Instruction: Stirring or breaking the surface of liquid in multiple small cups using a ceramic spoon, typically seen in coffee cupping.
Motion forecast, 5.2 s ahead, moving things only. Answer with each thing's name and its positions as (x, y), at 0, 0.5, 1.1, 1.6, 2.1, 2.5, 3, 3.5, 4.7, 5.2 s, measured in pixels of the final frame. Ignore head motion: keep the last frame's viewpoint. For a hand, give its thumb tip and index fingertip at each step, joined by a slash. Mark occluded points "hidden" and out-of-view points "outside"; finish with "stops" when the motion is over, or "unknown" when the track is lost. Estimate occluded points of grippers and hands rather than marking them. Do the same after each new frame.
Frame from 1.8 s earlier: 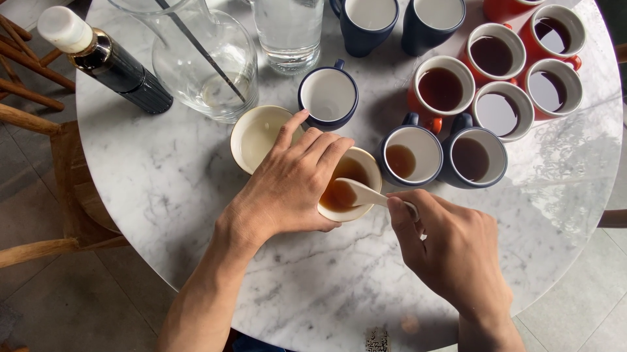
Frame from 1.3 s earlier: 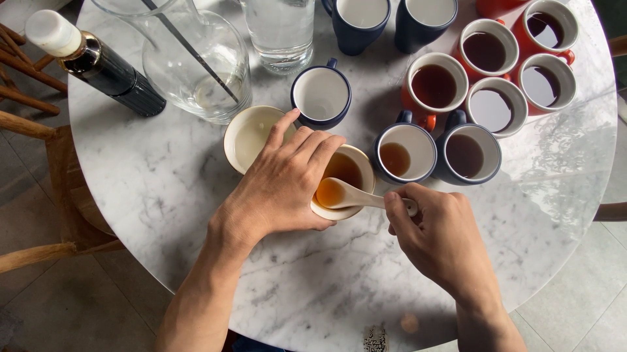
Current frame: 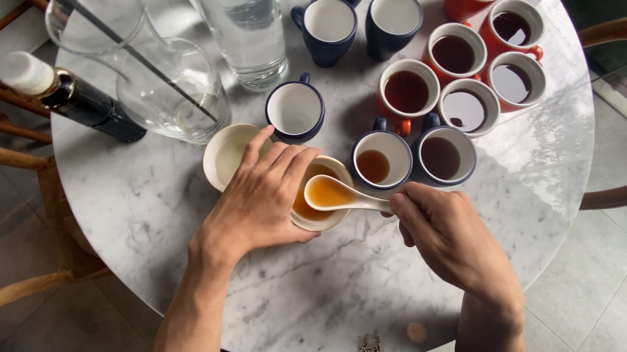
white ceramic soup spoon: (355, 199) (410, 171) (421, 153) (424, 158) (356, 187) (340, 192) (340, 192) (346, 194) (347, 208) (338, 210)
right hand: (393, 196)/(397, 228) (454, 173)/(441, 203) (458, 170)/(452, 162) (453, 179)/(456, 169) (370, 210)/(373, 194) (351, 215)/(348, 200) (354, 208)/(351, 195) (356, 209)/(362, 205) (365, 200)/(373, 231) (363, 209)/(379, 240)

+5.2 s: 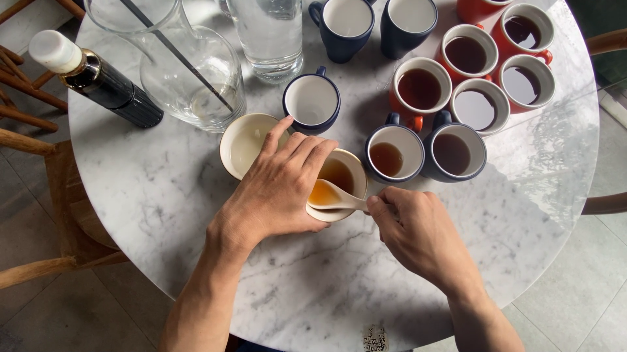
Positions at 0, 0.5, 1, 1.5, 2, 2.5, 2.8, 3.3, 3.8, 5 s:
white ceramic soup spoon: (347, 200) (344, 198) (365, 198) (421, 168) (426, 152) (426, 148) (385, 172) (363, 176) (349, 183) (363, 194)
right hand: (372, 199)/(387, 230) (367, 201)/(380, 224) (399, 197)/(400, 223) (456, 173)/(453, 201) (464, 170)/(467, 173) (467, 166)/(469, 167) (415, 184)/(423, 189) (377, 196)/(376, 188) (365, 198)/(359, 200) (375, 190)/(397, 203)

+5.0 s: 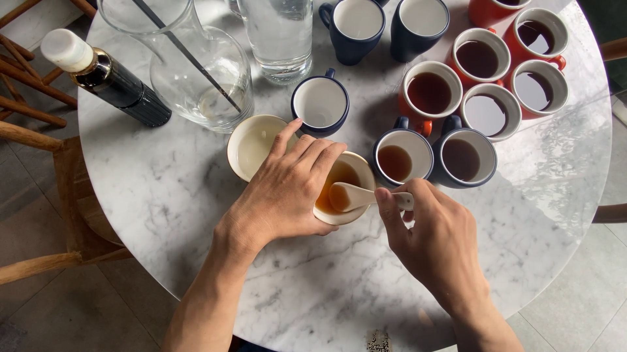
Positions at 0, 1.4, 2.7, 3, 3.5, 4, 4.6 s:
white ceramic soup spoon: (368, 198) (350, 201) (441, 160) (445, 155) (450, 153) (392, 185) (374, 188)
left hand: (347, 212)/(343, 149) (344, 216)/(343, 149) (338, 223)/(342, 144) (339, 222)/(342, 143) (341, 223)/(344, 144) (343, 219)/(348, 147) (343, 217)/(351, 155)
right hand: (381, 195)/(402, 208) (381, 203)/(402, 232) (480, 173)/(479, 183) (479, 172)/(479, 173) (475, 174)/(480, 169) (415, 207)/(424, 197) (383, 212)/(388, 201)

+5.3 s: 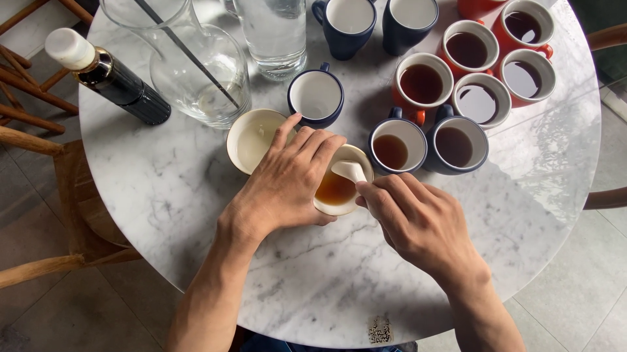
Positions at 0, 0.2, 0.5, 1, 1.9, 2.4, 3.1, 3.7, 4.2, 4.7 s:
white ceramic soup spoon: (358, 177) (358, 181) (358, 185) (362, 188) (364, 195) (357, 197) (361, 192) (417, 171) (430, 153) (437, 142)
right hand: (368, 191)/(365, 187) (367, 192)/(369, 193) (365, 198)/(368, 196) (373, 184)/(379, 190) (379, 189)/(393, 208) (381, 196)/(394, 214) (388, 191)/(410, 214) (441, 173)/(446, 202) (457, 161)/(465, 175) (465, 155)/(470, 161)

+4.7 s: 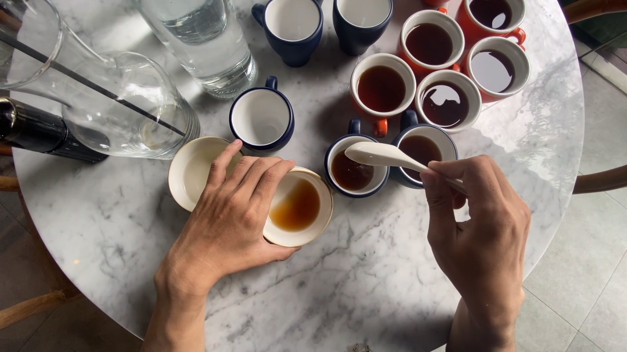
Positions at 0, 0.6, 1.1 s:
white ceramic soup spoon: (398, 159) (387, 169) (319, 196)
right hand: (430, 172)/(435, 179) (425, 178)/(429, 190) (339, 210)/(346, 208)

